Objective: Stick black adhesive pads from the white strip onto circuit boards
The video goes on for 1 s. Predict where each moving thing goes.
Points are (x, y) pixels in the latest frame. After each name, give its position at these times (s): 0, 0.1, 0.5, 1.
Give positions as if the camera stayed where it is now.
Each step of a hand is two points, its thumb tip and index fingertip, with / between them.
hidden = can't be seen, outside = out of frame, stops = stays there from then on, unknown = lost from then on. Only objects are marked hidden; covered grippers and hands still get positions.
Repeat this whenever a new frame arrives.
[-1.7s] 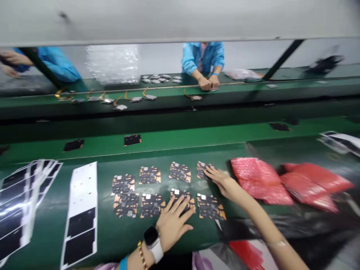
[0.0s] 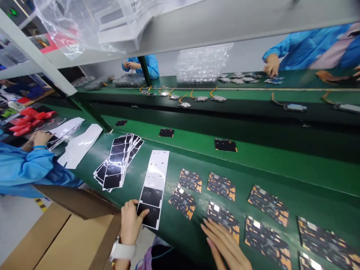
white backing strip, mostly used: (154, 188) (153, 189) (144, 200) (139, 193)
black adhesive pad: (151, 197) (151, 198) (145, 207) (147, 208)
black adhesive pad: (148, 215) (148, 216) (142, 229) hidden
left hand: (144, 208)/(138, 204) (144, 209)/(138, 207) (139, 217)/(134, 215) (143, 225)/(145, 224)
right hand: (215, 245)/(206, 226) (207, 242)/(197, 225) (183, 241)/(170, 228) (153, 225)/(143, 222)

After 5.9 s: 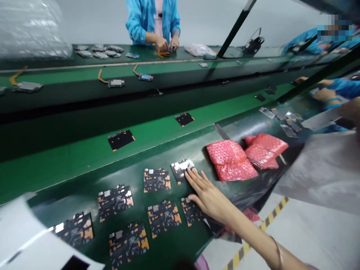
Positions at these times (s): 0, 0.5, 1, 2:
white backing strip, mostly used: hidden (114, 253) (141, 219) (121, 241)
black and orange circuit board: (183, 170) (167, 131) stops
black adhesive pad: (183, 170) (167, 131) stops
black adhesive pad: hidden outside (155, 241) (153, 246)
right hand: (185, 189)/(180, 170) (145, 223)/(142, 209) outside outside

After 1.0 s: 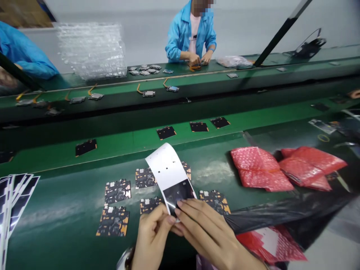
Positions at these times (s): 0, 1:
white backing strip, mostly used: (170, 180) (156, 189)
left hand: (173, 212)/(175, 225) (178, 219)/(185, 224)
right hand: (185, 229)/(176, 218) (193, 220)/(183, 216)

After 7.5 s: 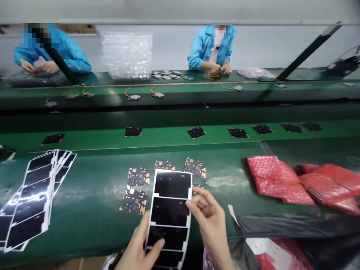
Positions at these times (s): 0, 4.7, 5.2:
black and orange circuit board: (195, 167) (195, 167) (219, 133)
black adhesive pad: (172, 184) (199, 152) (218, 130)
right hand: (188, 207)/(190, 190) (203, 163)/(211, 171) (211, 147)/(213, 142)

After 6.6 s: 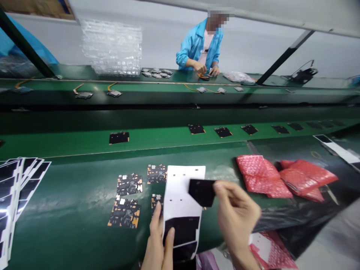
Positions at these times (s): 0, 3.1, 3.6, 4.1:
white strip of black pads: (183, 212) hidden hidden (165, 199)
black and orange circuit board: (194, 199) (194, 199) (205, 152) (207, 132)
black adhesive pad: (202, 192) (197, 196) (205, 151) (207, 132)
black adhesive pad: (182, 229) hidden hidden (166, 215)
right hand: (211, 191)/(207, 194) (199, 195)/(210, 205) (197, 169)/(199, 157) (175, 205)/(170, 191)

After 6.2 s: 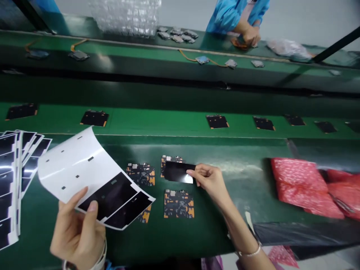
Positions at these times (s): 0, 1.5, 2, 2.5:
black and orange circuit board: (171, 165) (171, 165) (175, 159) (218, 124)
black adhesive pad: (179, 172) (173, 165) (174, 158) (218, 124)
right hand: (188, 168)/(196, 176) (180, 166)/(189, 173) (172, 182)/(178, 162) (192, 182)/(185, 166)

